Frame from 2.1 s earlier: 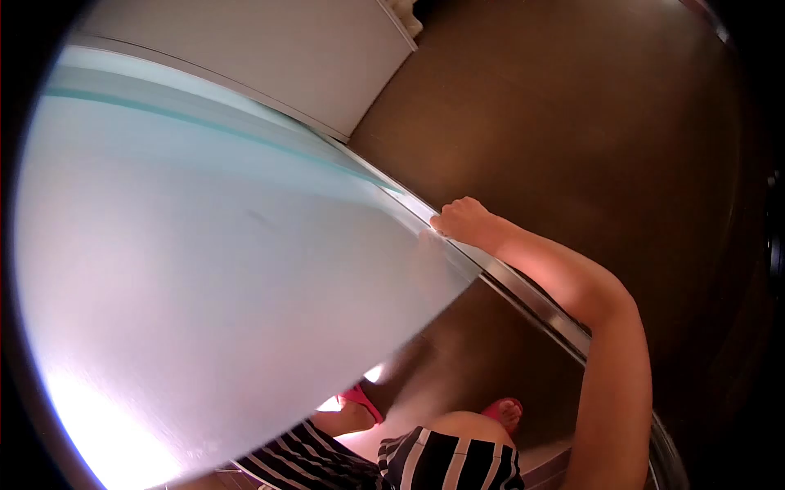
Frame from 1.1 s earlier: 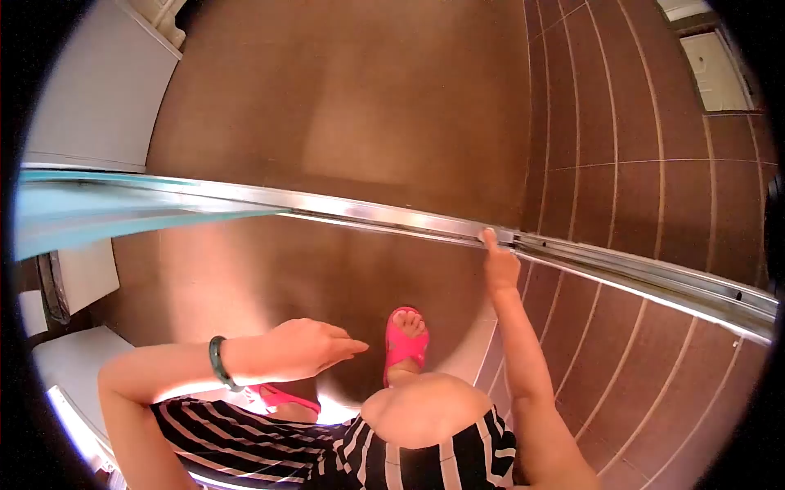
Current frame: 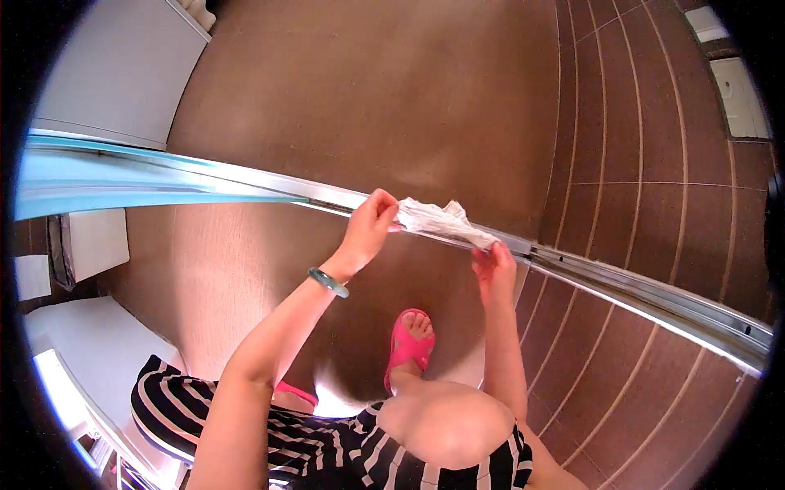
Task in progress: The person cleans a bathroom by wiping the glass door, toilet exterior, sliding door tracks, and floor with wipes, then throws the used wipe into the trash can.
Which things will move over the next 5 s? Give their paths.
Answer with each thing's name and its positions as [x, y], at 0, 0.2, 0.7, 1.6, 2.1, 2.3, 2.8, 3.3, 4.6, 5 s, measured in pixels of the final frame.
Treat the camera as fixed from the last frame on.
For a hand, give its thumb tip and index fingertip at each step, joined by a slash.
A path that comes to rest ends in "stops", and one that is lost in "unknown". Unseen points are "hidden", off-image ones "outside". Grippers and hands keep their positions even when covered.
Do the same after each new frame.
crumpled white wipe: [444, 222] [450, 220] [529, 166] [418, 194] [406, 179] [491, 203] [344, 139] [337, 167] [545, 202] [518, 212]
left hand: [395, 207]/[396, 212] [401, 200]/[397, 201] [434, 245]/[449, 226] [412, 268]/[426, 258] [402, 283]/[414, 271] [407, 287]/[420, 274] [384, 287]/[393, 276] [388, 282]/[397, 268] [440, 285]/[450, 275] [421, 286]/[431, 278]
right hand: [494, 245]/[486, 243] [505, 234]/[499, 229] [534, 179]/[538, 167] [419, 191]/[424, 193] [407, 192]/[409, 197] [485, 210]/[486, 213] [342, 157]/[342, 154] [346, 170]/[341, 178] [540, 209]/[540, 213] [517, 220]/[520, 221]

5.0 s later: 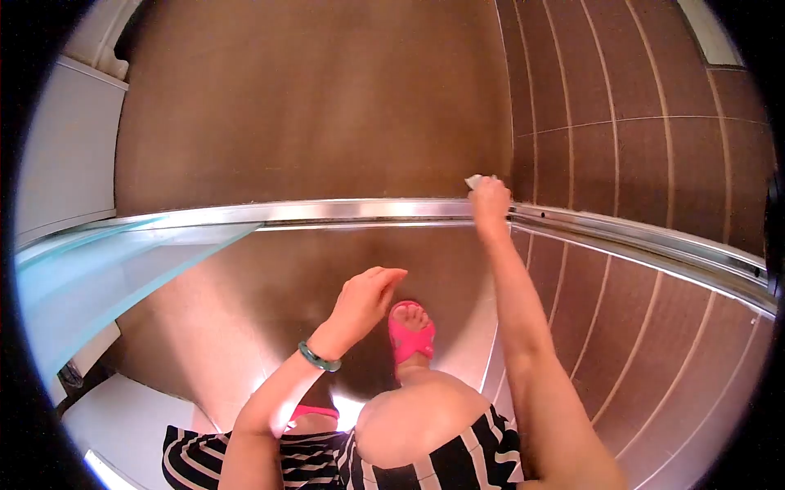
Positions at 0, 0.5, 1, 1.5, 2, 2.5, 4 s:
crumpled white wipe: [476, 181] [357, 163] [498, 178] [462, 187] [444, 157] [491, 168] [479, 156]
left hand: [393, 285]/[402, 274] [380, 285]/[387, 278] [392, 288]/[399, 278] [401, 287]/[407, 278] [396, 280]/[403, 271] [411, 280]/[416, 272] [353, 319]/[353, 311]
right hand: [477, 189]/[480, 190] [350, 187]/[355, 176] [505, 176]/[505, 177] [463, 186]/[463, 181] [448, 157]/[451, 147] [493, 179]/[493, 174] [481, 165]/[477, 158]

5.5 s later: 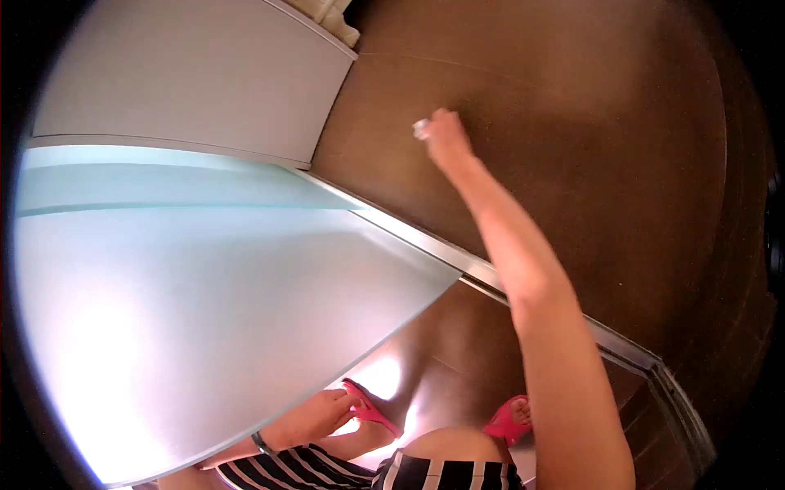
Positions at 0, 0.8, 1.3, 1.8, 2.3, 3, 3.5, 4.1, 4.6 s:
crumpled white wipe: [421, 129] [638, 312] [621, 370] [628, 379] [621, 368] [529, 301] [622, 357] [522, 302] [603, 354]
left hand: [360, 416]/[360, 408] [392, 453]/[401, 440] [382, 463]/[403, 451] [396, 466]/[413, 452] [394, 463]/[414, 449] [384, 466]/[404, 453] [391, 468]/[409, 453] [388, 470]/[410, 460] [400, 469]/[418, 457]
right hand: [429, 132]/[428, 132] [641, 324]/[641, 315] [618, 381]/[623, 364] [632, 390]/[639, 381] [622, 373]/[625, 370] [523, 314]/[525, 315] [618, 367]/[618, 362] [516, 307]/[515, 308] [606, 359]/[603, 352]

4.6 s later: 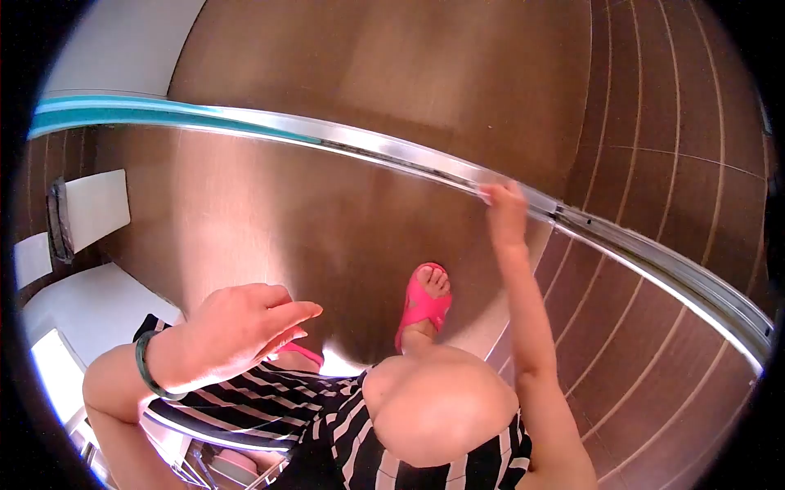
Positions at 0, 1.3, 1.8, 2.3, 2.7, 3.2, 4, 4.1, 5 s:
crumpled white wipe: [487, 192] [364, 154] [519, 205] [369, 148] [454, 175] [536, 208] [484, 221] [473, 220] [356, 247]
left hand: [298, 337]/[311, 312] [294, 346]/[314, 322] [300, 338]/[323, 319] [288, 339]/[309, 320] [293, 340]/[321, 319] [292, 359]/[317, 337] [288, 337]/[304, 322] [288, 317]/[304, 306] [324, 255]/[330, 247]
right hand: [493, 197]/[486, 189] [377, 161]/[373, 158] [531, 208]/[530, 204] [373, 154]/[375, 156] [332, 148]/[336, 149] [541, 212]/[536, 203] [487, 225]/[484, 210] [476, 227]/[473, 210] [365, 242]/[357, 232]

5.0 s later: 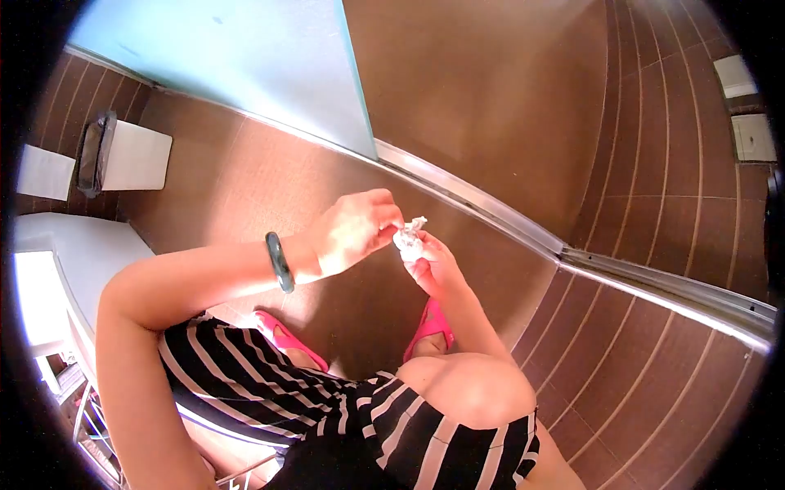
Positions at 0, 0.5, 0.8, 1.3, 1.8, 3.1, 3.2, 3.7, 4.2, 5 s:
crumpled white wipe: [411, 240] [449, 223] [537, 183] [525, 204] [402, 164] [496, 370] [490, 377] [550, 268] [446, 205] [275, 228]
left hand: [391, 235]/[398, 229] [373, 267]/[401, 250] [366, 264]/[384, 253] [367, 266]/[379, 261] [365, 275]/[375, 272] [370, 282]/[384, 279] [368, 285]/[383, 281] [366, 289]/[381, 282] [225, 372]/[237, 362] [204, 400]/[202, 371]
right hand: [413, 242]/[406, 233] [458, 222]/[459, 216] [537, 185]/[542, 177] [531, 207]/[532, 201] [410, 172]/[410, 172] [492, 371]/[496, 371] [489, 378]/[491, 381] [549, 278]/[548, 277] [449, 216]/[446, 206] [274, 223]/[273, 223]

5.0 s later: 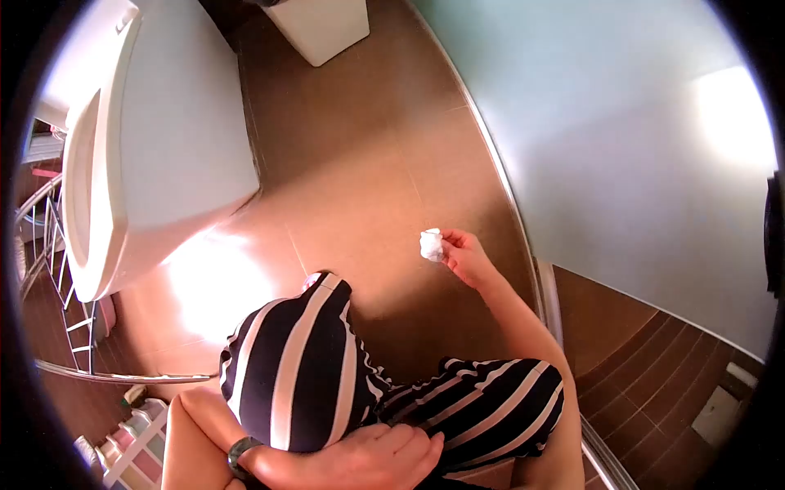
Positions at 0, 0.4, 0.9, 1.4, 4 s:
crumpled white wipe: [432, 244] [487, 216] [435, 199] [319, 210] hidden
left hand: [411, 462]/[436, 439] [370, 461]/[403, 433] [390, 454]/[427, 414] [396, 460]/[424, 422] outside/[467, 431]
right hand: [437, 240]/[430, 236] [498, 220]/[493, 216] [442, 203]/[439, 195] [325, 213]/[323, 209] [410, 137]/[405, 153]

